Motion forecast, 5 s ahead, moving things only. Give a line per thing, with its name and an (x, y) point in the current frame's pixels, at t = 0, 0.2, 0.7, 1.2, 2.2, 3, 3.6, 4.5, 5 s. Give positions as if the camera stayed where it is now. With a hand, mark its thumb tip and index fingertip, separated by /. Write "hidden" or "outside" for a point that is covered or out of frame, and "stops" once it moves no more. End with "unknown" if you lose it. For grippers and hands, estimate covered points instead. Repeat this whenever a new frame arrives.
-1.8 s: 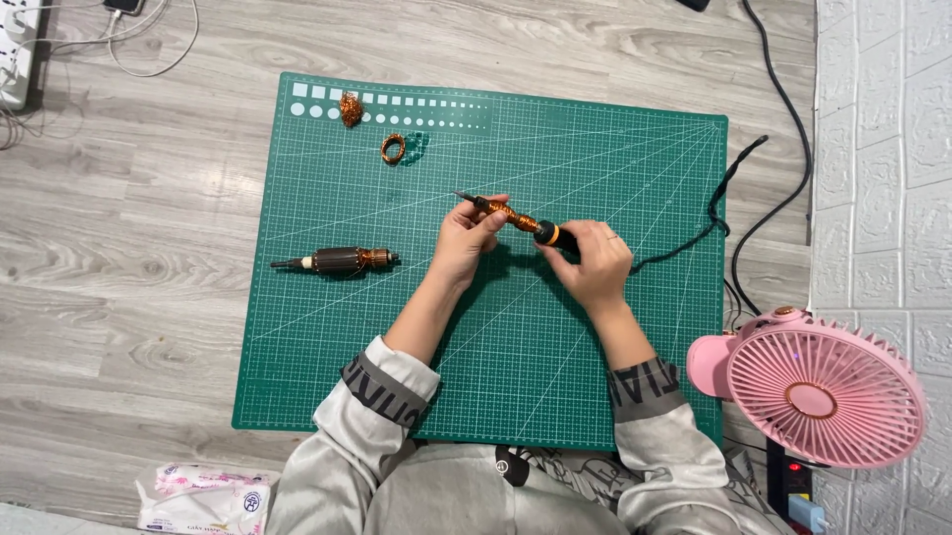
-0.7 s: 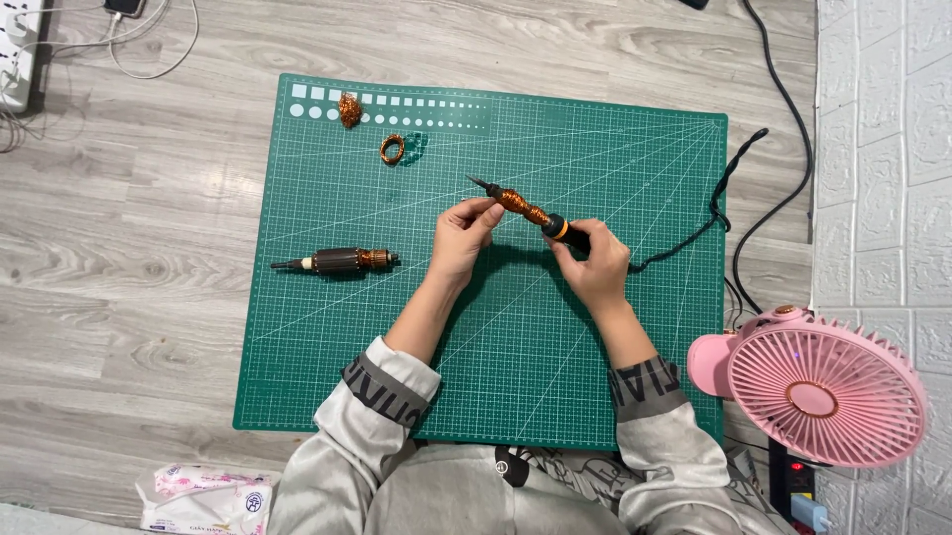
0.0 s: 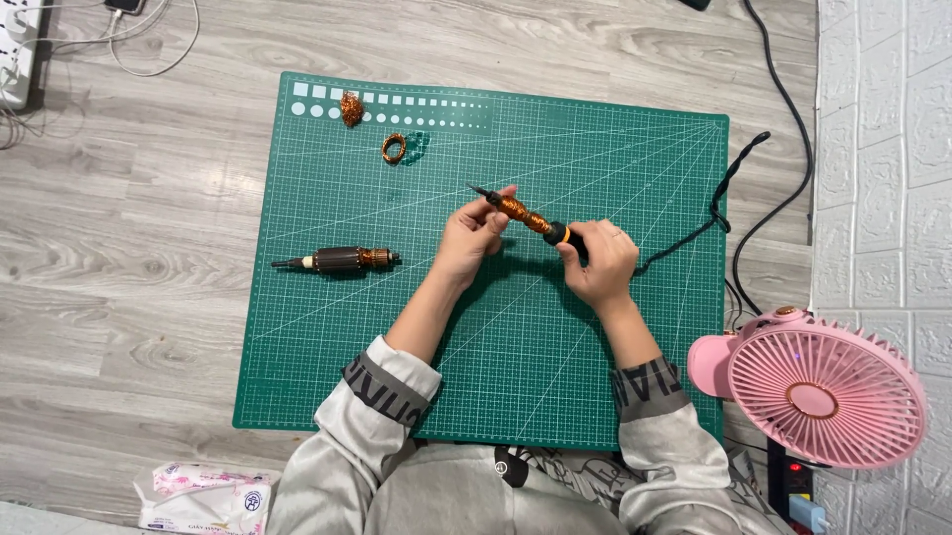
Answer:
black and orange corded soldering iron wrapped in copper wire: (556, 232) (555, 235) (562, 229) (559, 233) (549, 227) (514, 202) (562, 264) (576, 224) (552, 234)
left hand: (513, 210)/(513, 186) (515, 216)/(517, 196) (508, 210)/(509, 200) (513, 213)/(512, 195) (504, 208)/(506, 192) (448, 199)/(464, 174) (501, 259)/(500, 252) (514, 224)/(515, 226) (479, 227)/(475, 226)
right hand: (552, 245)/(564, 229) (551, 248)/(559, 230) (548, 242)/(566, 218) (536, 252)/(568, 223) (549, 234)/(562, 209) (581, 221)/(600, 194) (552, 237)/(573, 253) (572, 229)/(589, 228) (563, 232)/(570, 211)

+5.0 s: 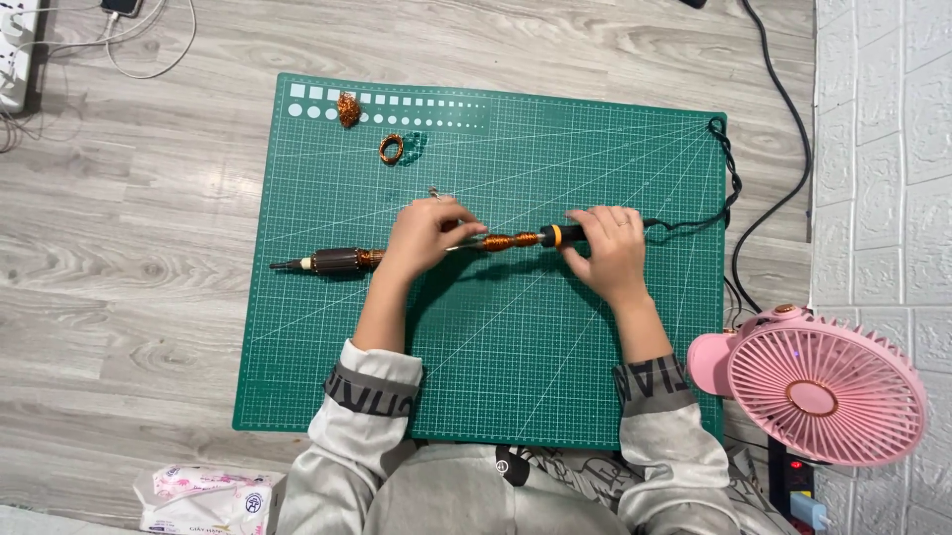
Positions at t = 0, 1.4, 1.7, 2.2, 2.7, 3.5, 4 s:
black and orange corded soldering iron wrapped in copper wire: (550, 235) (577, 222) (551, 237) (538, 246) (534, 241) (568, 239) (536, 243)
left hand: (477, 228)/(473, 227) (501, 225)/(500, 232) (484, 218)/(483, 222) (469, 210)/(467, 214) (485, 214)/(480, 216) (476, 215)/(474, 217) (473, 211)/(468, 213)
right hand: (561, 232)/(567, 212) (576, 225)/(583, 228) (555, 241)/(562, 226) (551, 244)/(547, 224) (531, 252)/(543, 214) (562, 235)/(571, 229) (536, 249)/(545, 226)

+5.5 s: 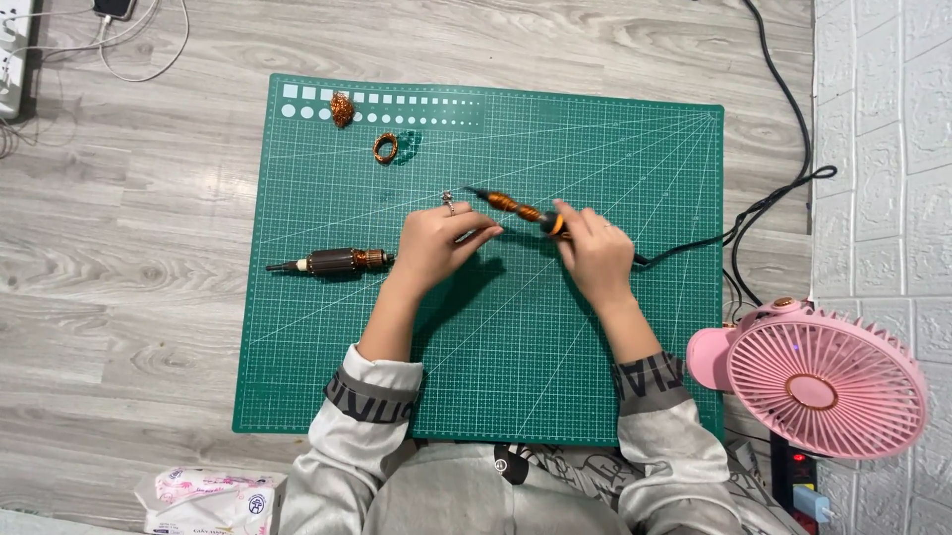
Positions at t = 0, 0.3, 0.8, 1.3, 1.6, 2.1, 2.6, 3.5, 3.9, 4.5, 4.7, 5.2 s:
black and orange corded soldering iron wrapped in copper wire: (552, 223) (561, 226) (547, 238) (555, 225) (558, 218) (547, 237) (527, 248) (582, 221) (544, 239) (539, 246) (547, 235) (569, 218)
left hand: (496, 228)/(489, 230) (495, 224)/(490, 225) (477, 220)/(467, 219) (507, 234)/(493, 231) (500, 226)/(492, 230) (484, 224)/(484, 225) (474, 212)/(468, 215) (488, 223)/(486, 228) (470, 203)/(466, 204) (458, 204)/(452, 209) (471, 207)/(464, 213) (477, 214)/(472, 220)
right hand: (554, 227)/(559, 207) (562, 227)/(568, 209) (550, 242)/(546, 219) (540, 236)/(560, 207) (560, 225)/(571, 204) (546, 251)/(549, 212) (524, 256)/(528, 224) (576, 220)/(595, 211) (533, 251)/(539, 219) (535, 253)/(542, 232) (535, 246)/(550, 213) (566, 225)/(586, 202)

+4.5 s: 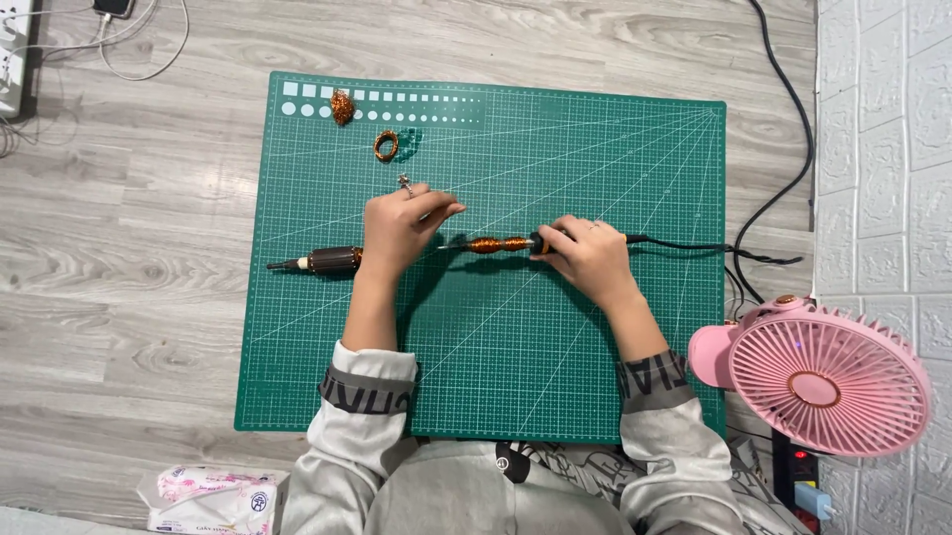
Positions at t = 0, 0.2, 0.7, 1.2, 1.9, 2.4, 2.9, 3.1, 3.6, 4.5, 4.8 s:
black and orange corded soldering iron wrapped in copper wire: (538, 242) (547, 232) (568, 214) (566, 228) (530, 239) (530, 254) (536, 236) (541, 227) (545, 214) (611, 174) (606, 181)
left hand: (457, 201)/(450, 206) (469, 204)/(462, 210) (475, 211)/(471, 217) (466, 216)/(468, 220) (427, 247)/(422, 248) (467, 266)/(464, 269) (466, 291)/(458, 294) (466, 274)/(461, 289) (467, 209)/(463, 228) (476, 225)/(472, 243) (473, 227)/(473, 246)
right hand: (535, 250)/(541, 228) (535, 243)/(550, 209) (566, 221)/(586, 198) (563, 224)/(573, 217) (541, 234)/(542, 220) (538, 225)/(552, 221) (530, 225)/(563, 229) (542, 219)/(565, 229) (551, 223)/(555, 204) (602, 187)/(617, 150) (587, 193)/(614, 166)

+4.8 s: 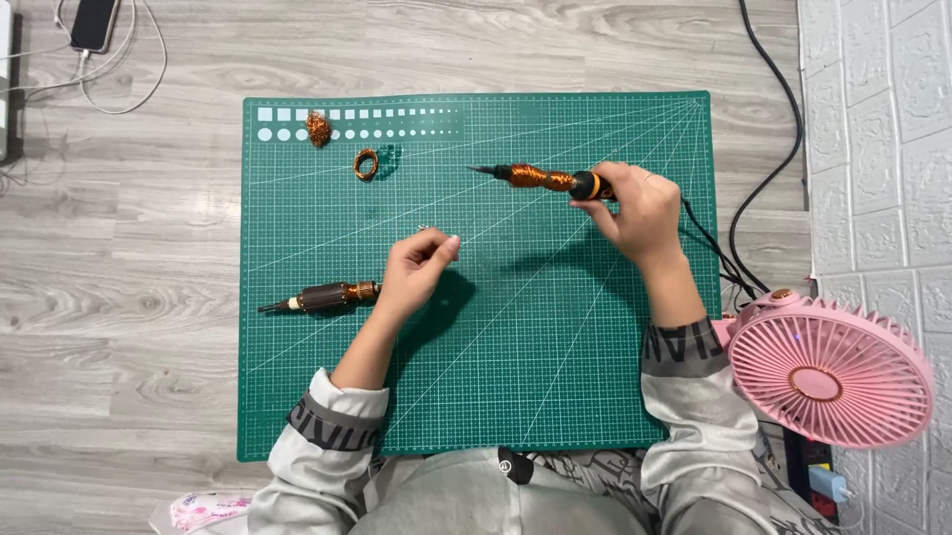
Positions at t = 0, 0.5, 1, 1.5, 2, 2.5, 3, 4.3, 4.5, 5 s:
black and orange corded soldering iron wrapped in copper wire: (586, 186) (597, 193) (626, 169) (598, 188) (566, 205) (552, 224) (558, 276) (402, 257) (348, 253) (267, 215)
left hand: (456, 240)/(458, 260) (461, 241)/(455, 265) (430, 230)/(423, 262) (434, 235)/(427, 257) (443, 229)/(423, 174) (499, 228)/(489, 238) (517, 297)/(515, 253) (296, 348)/(289, 292) (238, 347)/(220, 295) (152, 238)/(192, 222)
right hand: (567, 200)/(593, 170) (568, 206)/(590, 168) (599, 174)/(628, 146) (566, 201)/(592, 167) (549, 220)/(569, 181) (541, 241)/(544, 214) (561, 274)/(538, 283) (609, 186)/(623, 181) (666, 112)/(684, 112) (736, 156)/(705, 110)

